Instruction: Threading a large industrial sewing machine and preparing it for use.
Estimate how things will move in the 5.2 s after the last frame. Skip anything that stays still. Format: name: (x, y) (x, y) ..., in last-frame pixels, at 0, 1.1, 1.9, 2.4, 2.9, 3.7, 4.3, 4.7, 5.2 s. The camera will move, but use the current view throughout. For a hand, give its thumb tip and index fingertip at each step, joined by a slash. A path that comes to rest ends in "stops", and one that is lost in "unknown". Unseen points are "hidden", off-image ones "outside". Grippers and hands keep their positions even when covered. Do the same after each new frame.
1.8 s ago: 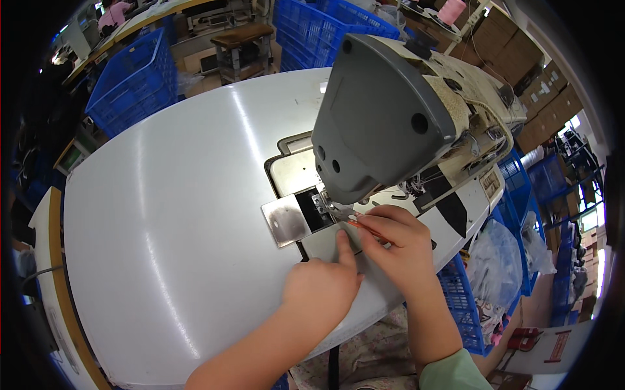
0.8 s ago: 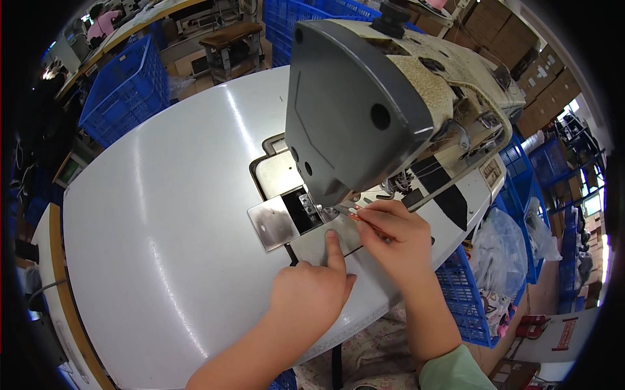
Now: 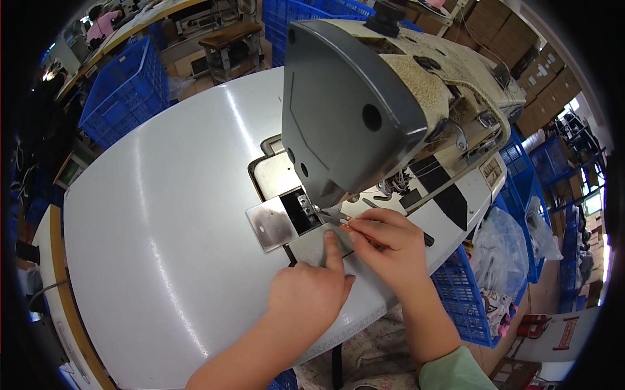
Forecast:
orange-handled thread snips: (344, 225) (346, 219) (350, 214) (350, 220) (402, 223) (415, 222) (423, 234) (424, 236) (345, 238)
right hand: (357, 237)/(357, 221) (358, 230)/(358, 215) (364, 229)/(363, 212) (362, 230)/(361, 214) (410, 234)/(412, 222) (419, 238)/(425, 224) (416, 238)/(421, 224) (423, 244)/(427, 230) (361, 249)/(355, 235)

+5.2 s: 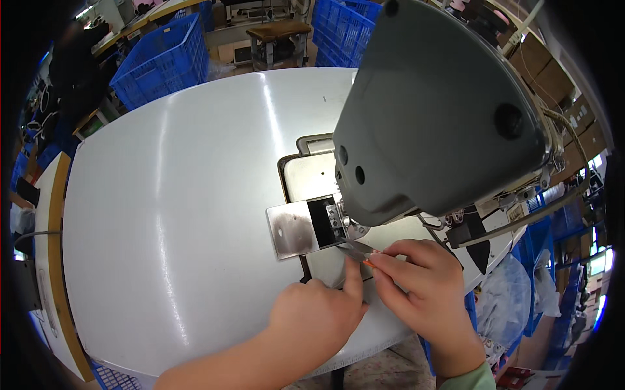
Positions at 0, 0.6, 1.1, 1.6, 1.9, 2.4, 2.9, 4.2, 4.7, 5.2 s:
orange-handled thread snips: (369, 259) (349, 247) (350, 243) (350, 244) (350, 248) (345, 244) (341, 249) (432, 300) (452, 299) (379, 252)
square metal slide plate: (292, 229) (292, 229) (292, 229) (292, 229) (292, 229) (292, 229) (292, 229) (296, 222) (303, 219) (295, 218)
left hand: (359, 312)/(346, 267) (355, 307)/(334, 310) (351, 306)/(350, 257) (359, 305)/(341, 298) (360, 304)/(340, 300) (353, 302)/(345, 284) (346, 305)/(352, 257) (293, 216)/(264, 224) (290, 214)/(271, 230) (279, 229)/(264, 230)
right hand: (383, 274)/(381, 258) (370, 266)/(376, 261) (369, 258)/(369, 245) (371, 259)/(371, 249) (368, 258)/(369, 248) (364, 260)/(367, 252) (365, 266)/(360, 250) (439, 312)/(443, 300) (456, 308)/(459, 297) (392, 267)/(388, 259)

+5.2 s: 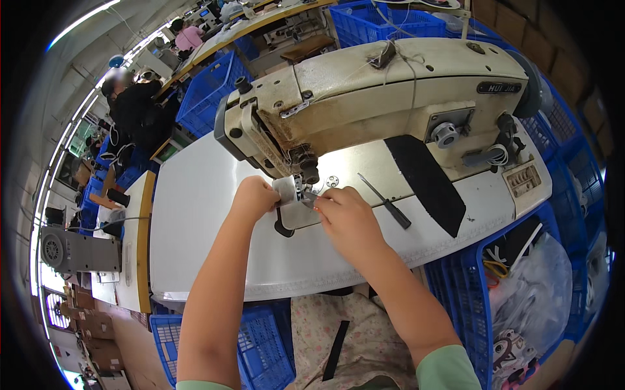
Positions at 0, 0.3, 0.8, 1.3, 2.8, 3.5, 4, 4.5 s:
orange-handled thread snips: (313, 202) (309, 197) (312, 199) (309, 195) (328, 207) (324, 205) (327, 189) (327, 190)
left hand: (278, 199)/(270, 200) (274, 196)/(271, 200) (275, 200)/(276, 199) (274, 204)/(275, 196) (287, 211)/(285, 195) (286, 212)/(281, 198) (278, 212)/(275, 207) (276, 210)/(276, 202)
right hand: (327, 213)/(324, 208) (325, 207)/(320, 206) (324, 203)/(321, 198) (322, 201)/(319, 199) (338, 214)/(339, 203) (333, 211)/(332, 195) (334, 195)/(332, 186) (335, 196)/(334, 187)

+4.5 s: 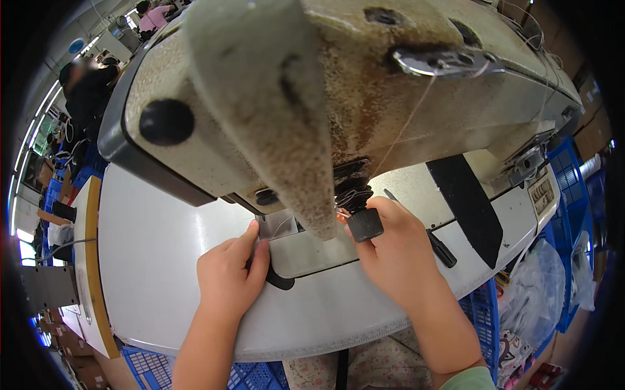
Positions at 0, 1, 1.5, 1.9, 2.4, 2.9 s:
orange-handled thread snips: (343, 216) (358, 216) (360, 219) (366, 209) (352, 246) (418, 188)
square metal slide plate: (278, 225) (279, 223) (282, 223) (282, 224) (276, 208) (276, 208)
left hand: (259, 243)/(257, 229) (259, 244)/(257, 223) (262, 243)/(259, 226) (267, 240)/(264, 225) (248, 221)/(242, 225) (233, 239)/(229, 241)
right hand: (356, 227)/(354, 212) (365, 228)/(368, 199) (363, 230)/(366, 206) (367, 223)/(369, 200) (363, 261)/(369, 244) (422, 202)/(425, 200)

